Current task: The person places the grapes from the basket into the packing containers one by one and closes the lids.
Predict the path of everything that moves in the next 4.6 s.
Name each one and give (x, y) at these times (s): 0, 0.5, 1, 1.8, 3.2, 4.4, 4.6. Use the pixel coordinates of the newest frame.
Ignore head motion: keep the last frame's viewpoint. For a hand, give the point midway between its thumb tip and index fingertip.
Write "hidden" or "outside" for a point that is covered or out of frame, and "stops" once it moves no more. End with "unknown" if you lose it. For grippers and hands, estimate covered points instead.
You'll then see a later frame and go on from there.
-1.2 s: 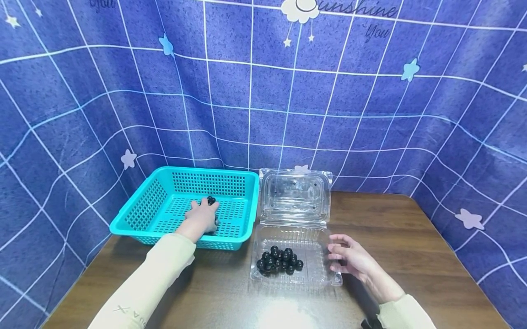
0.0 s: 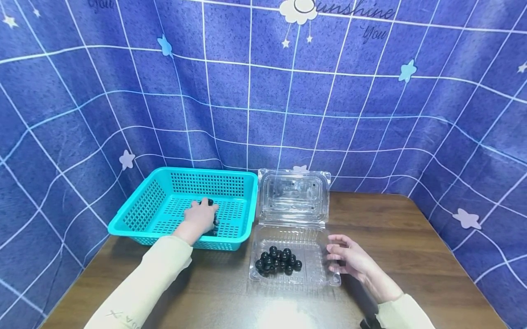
bunch of dark grapes: (211, 217) (213, 217) (218, 216) (223, 213) (242, 201) (276, 210) (282, 214)
left hand: (211, 215) (213, 210) (218, 205) (223, 201) (237, 190) (270, 198) (275, 200)

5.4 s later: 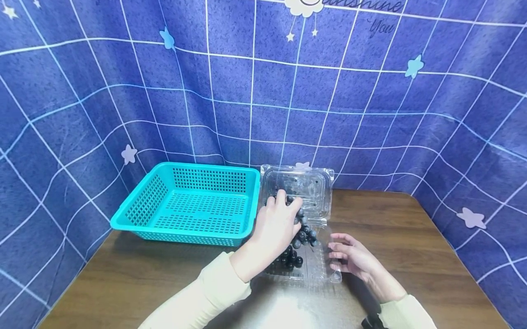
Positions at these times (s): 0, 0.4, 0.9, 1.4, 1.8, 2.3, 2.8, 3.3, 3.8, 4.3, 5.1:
bunch of dark grapes: (301, 228) (309, 238) (311, 247) (313, 249) (313, 249) (314, 249) (313, 251) (311, 250) (305, 249) stops
left hand: (294, 213) (302, 223) (305, 233) (306, 231) (305, 232) (304, 233) (306, 238) (305, 237) (305, 235) (299, 231) (279, 235)

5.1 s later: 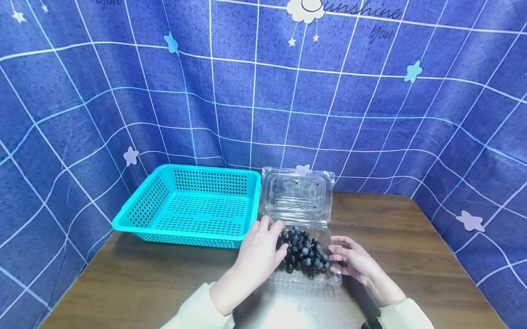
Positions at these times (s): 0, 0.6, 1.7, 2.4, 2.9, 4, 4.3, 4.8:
left hand: (280, 236) (266, 244) (248, 259) (250, 264) stops
right hand: (325, 244) (325, 244) (326, 244) (326, 244) (327, 244) (330, 216) (329, 207) (329, 196)

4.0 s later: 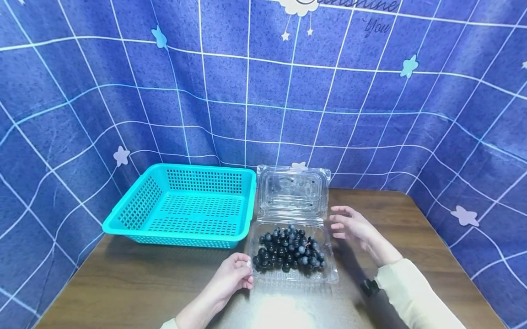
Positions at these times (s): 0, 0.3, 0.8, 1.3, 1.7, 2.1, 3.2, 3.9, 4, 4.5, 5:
right hand: (326, 214) (325, 205) (325, 194) (323, 183) (321, 176) (320, 173) (322, 175) (325, 178) (326, 179) (328, 185) (331, 192)

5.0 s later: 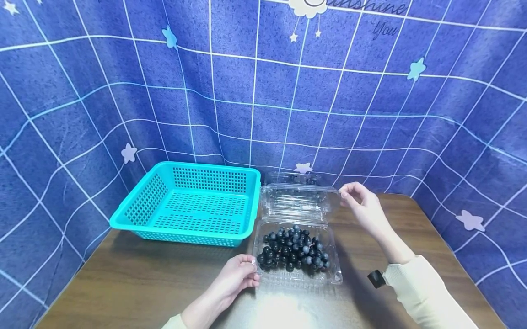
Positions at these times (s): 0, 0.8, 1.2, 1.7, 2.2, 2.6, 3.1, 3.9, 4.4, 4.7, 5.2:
clear plastic clamshell container: (297, 233) (297, 237) (297, 238) (297, 242) (297, 245) (297, 247) stops
right hand: (336, 193) (338, 204) (339, 211) (339, 224) (339, 235) (338, 243) (337, 256) (334, 273) (332, 280) stops

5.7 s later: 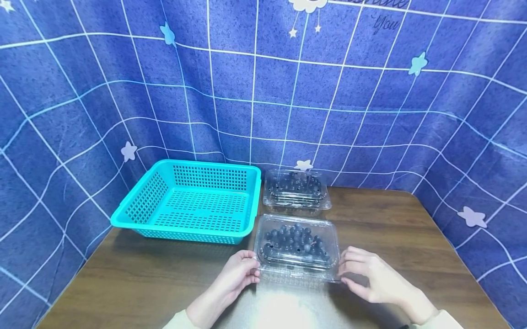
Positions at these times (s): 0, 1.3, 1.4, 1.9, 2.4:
right hand: (334, 278) (335, 255) (334, 258) (333, 266) (332, 271)

